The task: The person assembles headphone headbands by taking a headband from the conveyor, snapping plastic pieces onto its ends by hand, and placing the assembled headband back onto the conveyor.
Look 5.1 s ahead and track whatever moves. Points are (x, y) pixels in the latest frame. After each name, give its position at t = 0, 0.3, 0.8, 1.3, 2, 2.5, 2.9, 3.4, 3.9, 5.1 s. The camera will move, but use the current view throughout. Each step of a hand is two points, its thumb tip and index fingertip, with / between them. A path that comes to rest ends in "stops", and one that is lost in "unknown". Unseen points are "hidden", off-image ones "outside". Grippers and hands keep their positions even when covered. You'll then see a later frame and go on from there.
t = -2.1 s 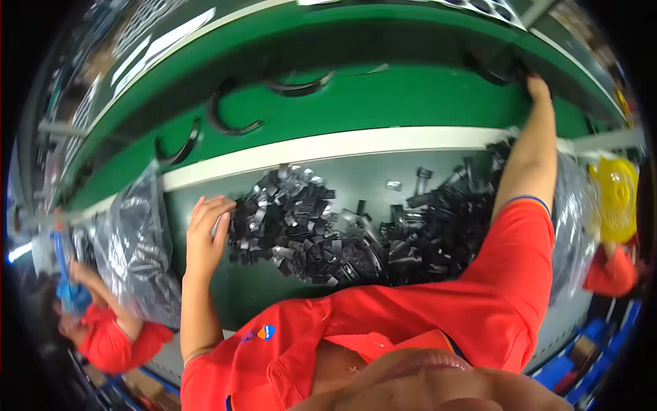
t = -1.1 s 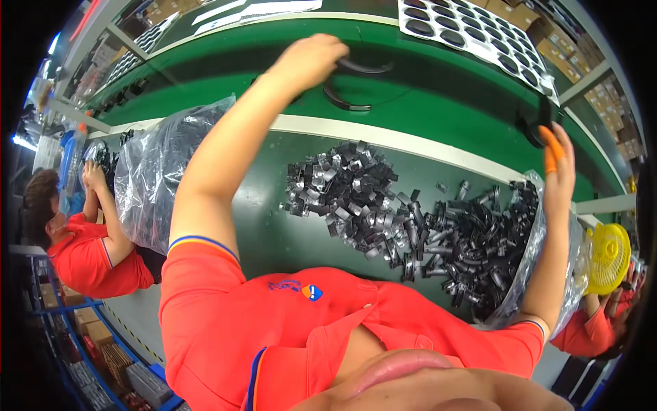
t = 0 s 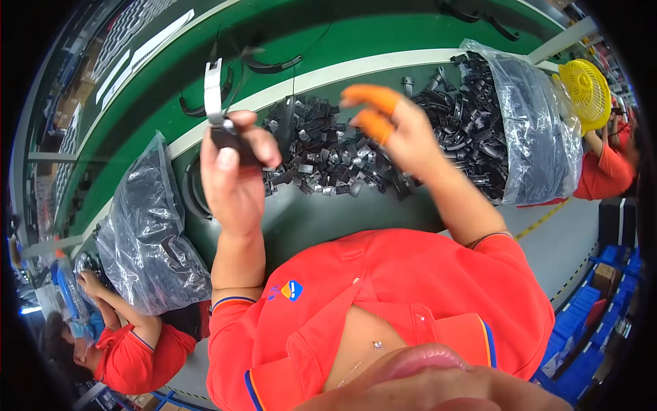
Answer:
black headphone headband: (244, 149) (273, 179) (297, 151) (315, 170) (319, 170) (318, 174) (325, 172) (318, 165) (329, 157) (245, 135)
long curved black plastic piece: hidden hidden (389, 60) (337, 111) (341, 119) (343, 124) (348, 128) (337, 131) hidden hidden
left hand: (220, 149)/(246, 116) (224, 140)/(273, 123) (269, 127)/(304, 110) (283, 118)/(313, 104) (299, 124)/(324, 116) (303, 126)/(324, 124) (308, 132)/(325, 127) (310, 130)/(326, 143) (338, 148)/(333, 150) (184, 160)/(188, 126)
right hand: (365, 118)/(350, 95) (414, 91)/(425, 84) (394, 69)/(397, 66) (342, 121)/(338, 95) (341, 132)/(337, 98) (365, 105)/(344, 102) (369, 94)/(353, 100) (371, 108)/(333, 115) (348, 130)/(339, 124) (354, 116)/(351, 103)

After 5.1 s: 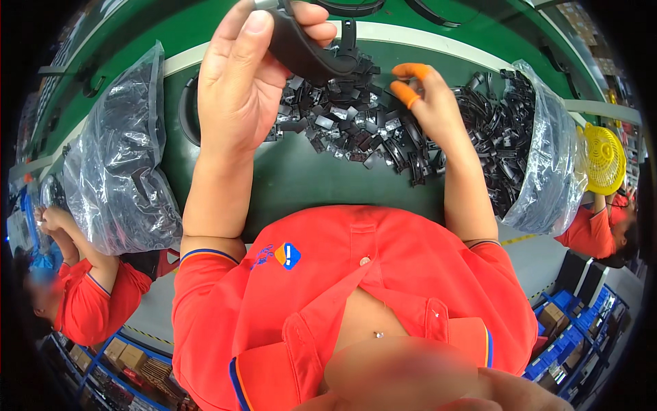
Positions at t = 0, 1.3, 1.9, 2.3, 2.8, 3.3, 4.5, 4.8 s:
black headphone headband: (306, 57) (383, 87) (397, 122) (412, 113) (426, 138) (431, 148) (429, 122) (427, 102)
long curved black plastic piece: hidden (404, 55) (436, 86) (424, 77) (440, 99) hidden (418, 97) (414, 129)
small black plastic clip: hidden (392, 94) (406, 111) (400, 109) hidden hidden (401, 125) (398, 155)
left hand: (200, 64)/(230, 16) (385, 109)/(386, 73) (412, 125)/(416, 107) (395, 114)/(407, 96) (406, 144)/(409, 106) (411, 154)/(405, 122) (395, 114)/(403, 117) (415, 187)/(413, 134)
right hand: (401, 84)/(402, 70) (413, 91)/(411, 69) (419, 104)/(400, 77) (396, 123)/(389, 72) (427, 113)/(416, 92) (437, 113)/(416, 100) (387, 137)/(389, 96) (389, 155)/(397, 126)

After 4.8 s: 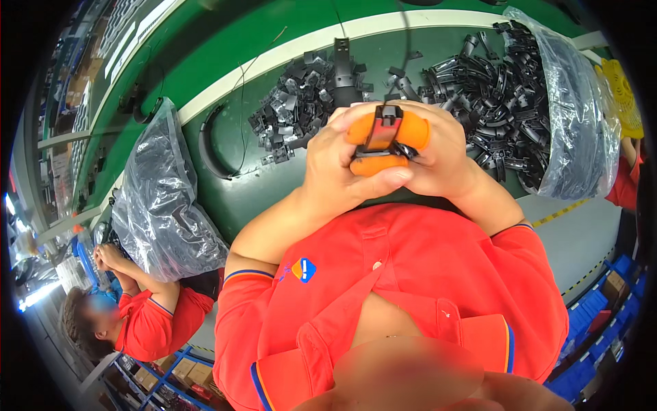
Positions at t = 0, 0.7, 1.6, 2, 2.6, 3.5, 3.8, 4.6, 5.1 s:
black headphone headband: (351, 101) (350, 117) (274, 5) stops
black headphone headband: (204, 144) (204, 144) (204, 144) (201, 142) (183, 133) (343, 153) (346, 152) (347, 151) (339, 140)
long curved black plastic piece: hidden hidden hidden (432, 69) (429, 73) (373, 83) (373, 90) (378, 94) (375, 96)
left hand: (406, 180)/(390, 126) (416, 166)/(404, 132) (203, 117)/(184, 121) (194, 130)/(180, 130) (183, 129)/(180, 115) (309, 90)/(348, 70) (316, 89)/(354, 82) (327, 92)/(353, 91) (333, 97)/(353, 98)
right hand: (370, 154)/(365, 125) (381, 152)/(369, 129) (435, 89)/(430, 66) (435, 82)/(433, 64) (446, 72)/(437, 54) (386, 81)/(381, 57) (401, 79)/(378, 71) (413, 66)/(396, 64) (422, 77)/(373, 75)

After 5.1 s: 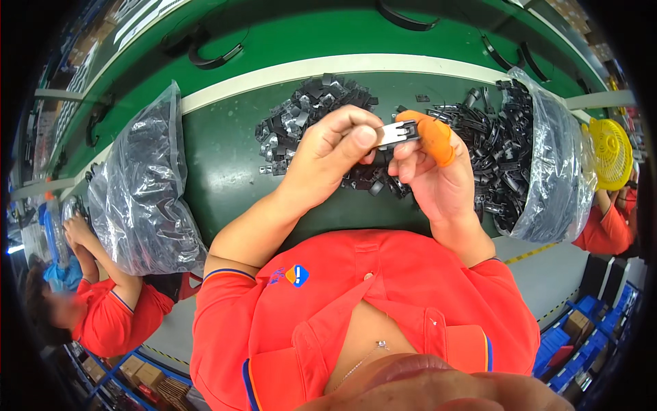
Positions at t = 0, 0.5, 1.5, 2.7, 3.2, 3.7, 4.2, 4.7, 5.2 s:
black headphone headband: (361, 166) (366, 174) (318, 128) (350, 140) (378, 153) (383, 155) (395, 173) (389, 142) (403, 111)
long curved black plastic piece: (400, 135) (395, 154) hidden (373, 93) (404, 111) (415, 113) (397, 145) (405, 170) (440, 148)
small black plastic clip: hidden hidden hidden (380, 140) (383, 151) (385, 161) (387, 170) (391, 187) hidden
left hand: (368, 127)/(379, 132) (394, 178)/(388, 148) (312, 87)/(338, 71) (379, 152)/(371, 107) (390, 165)/(388, 131) (392, 153)/(393, 132) (404, 199)/(401, 154) (421, 214)/(418, 172) (400, 179)/(414, 141)
right hand: (445, 128)/(400, 115) (406, 137)/(400, 125) (393, 156)/(386, 147) (396, 143)/(402, 124) (389, 137)/(377, 114) (396, 136)/(381, 114) (377, 168)/(379, 139) (383, 184)/(379, 158) (394, 166)/(403, 125)

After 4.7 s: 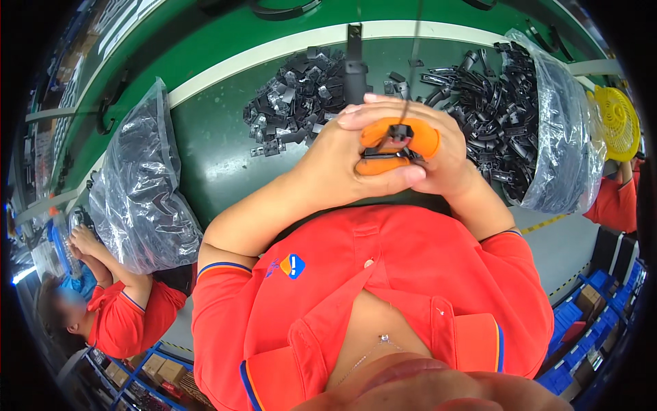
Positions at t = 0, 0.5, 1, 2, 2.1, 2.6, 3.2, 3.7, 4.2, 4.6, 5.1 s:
black headphone headband: (357, 92) (374, 59) (475, 2) stops
black headphone headband: (218, 6) (218, 6) (218, 6) (133, 43) (204, 87) (346, 133) (350, 153) (347, 152) (349, 145) (350, 129) (356, 129)
long curved black plastic piece: (398, 134) (436, 107) hidden hidden hidden hidden hidden hidden hidden hidden hidden
long curved black plastic piece: hidden hidden hidden hidden hidden (416, 99) (380, 94) (390, 96) (386, 99) (382, 89) (385, 103)
left hand: (420, 182)/(414, 135) (394, 145)/(406, 102) outside (112, 12)/outside (154, 27)/outside (324, 81)/(359, 77) (337, 84)/(366, 69) (336, 87)/(367, 87) (340, 89)/(362, 91) (335, 79)/(356, 85) (357, 103)/(364, 117)
right hand: (376, 152)/(366, 123) (386, 130)/(391, 85) (474, 93)/(487, 66) (436, 84)/(430, 69) (440, 76)/(439, 63) (445, 72)/(438, 57) (399, 79)/(409, 67) (444, 62)/(382, 67) (426, 80)/(411, 67) (437, 77)/(398, 67) (432, 93)/(386, 86)

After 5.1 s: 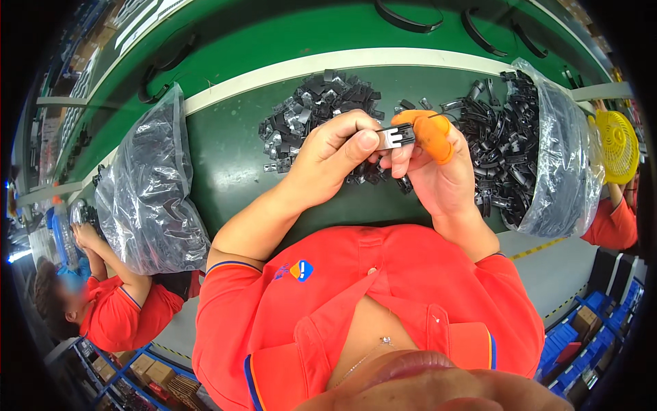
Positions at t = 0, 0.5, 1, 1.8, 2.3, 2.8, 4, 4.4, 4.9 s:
black headphone headband: (368, 156) (372, 165) (374, 167) (318, 130) (319, 115) (324, 124) (351, 133) (367, 144) (387, 141)
long curved black plastic piece: (398, 137) (403, 143) (397, 154) hidden hidden (300, 49) (367, 87) (399, 108) (420, 112)
small black plastic clip: hidden hidden hidden hidden hidden (410, 100) (379, 127) (389, 144) hidden
left hand: (374, 136)/(378, 148) (375, 139)/(381, 156) (382, 176)/(391, 146) (274, 96)/(319, 69) (276, 81)/(309, 52) (294, 96)/(324, 65) (377, 138)/(370, 99) (387, 152)/(388, 119) (402, 153)/(409, 130)
right hand: (441, 131)/(400, 120) (438, 142)/(400, 128) (411, 137)/(404, 129) (444, 98)/(434, 89) (412, 110)/(401, 103) (416, 104)/(410, 90) (404, 128)/(404, 112) (402, 125)/(395, 98) (397, 132)/(391, 112)

